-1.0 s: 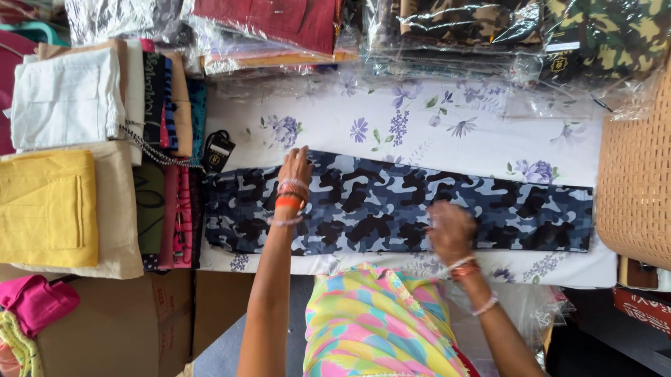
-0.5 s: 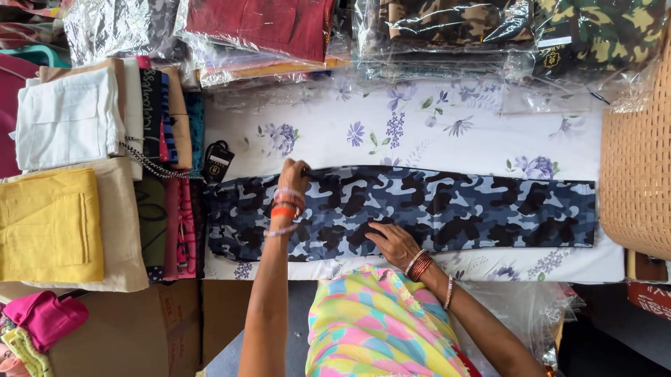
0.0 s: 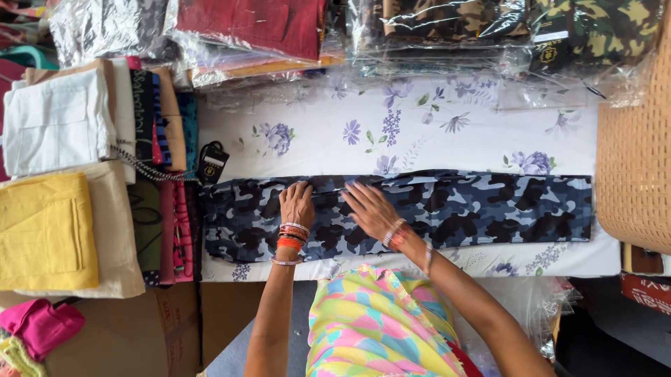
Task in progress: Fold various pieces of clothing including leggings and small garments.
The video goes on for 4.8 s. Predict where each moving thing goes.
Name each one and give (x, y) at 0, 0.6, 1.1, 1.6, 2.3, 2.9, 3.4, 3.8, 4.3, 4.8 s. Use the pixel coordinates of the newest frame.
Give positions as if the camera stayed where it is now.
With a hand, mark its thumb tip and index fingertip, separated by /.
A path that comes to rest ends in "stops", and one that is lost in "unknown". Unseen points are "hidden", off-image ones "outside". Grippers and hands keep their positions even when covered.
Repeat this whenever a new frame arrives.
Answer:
blue camouflage pants: (396, 212) (391, 211) (389, 213) (389, 213) (389, 213) (385, 210) (384, 211) (328, 219) (311, 208) (307, 214)
left hand: (306, 199)/(309, 185) (343, 196)/(328, 169) (342, 195)/(326, 168) (359, 194)/(337, 166) (365, 199)/(349, 168) (381, 201)/(366, 168) (380, 201)/(372, 171) (359, 187)/(358, 173) (329, 204)/(328, 202) (292, 202)/(280, 194)
right hand: (350, 215)/(344, 193) (330, 207)/(324, 183) (381, 197)/(391, 168) (381, 197)/(391, 167) (566, 225)/(591, 228) (562, 211)/(586, 214) (549, 201)/(559, 197) (401, 213)/(408, 200) (360, 227)/(356, 216) (413, 217)/(426, 191)

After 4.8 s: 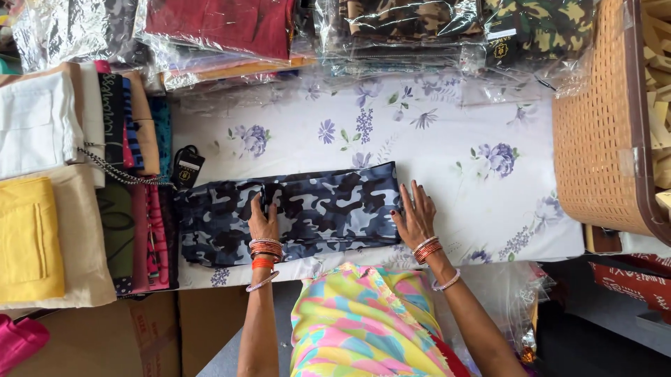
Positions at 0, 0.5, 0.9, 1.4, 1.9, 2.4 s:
blue camouflage pants: (289, 216) (290, 215) (300, 213) (351, 209) stops
left hand: (272, 203)/(260, 196) (275, 206)/(265, 201) (291, 203)/(280, 198) (344, 202)/(332, 188) (343, 210)/(332, 186) (392, 209)/(384, 177)
right hand: (392, 212)/(403, 185) (386, 191)/(402, 183) (404, 185)/(412, 185) (455, 192)/(474, 178) (421, 209)/(435, 184) (385, 196)/(397, 169)

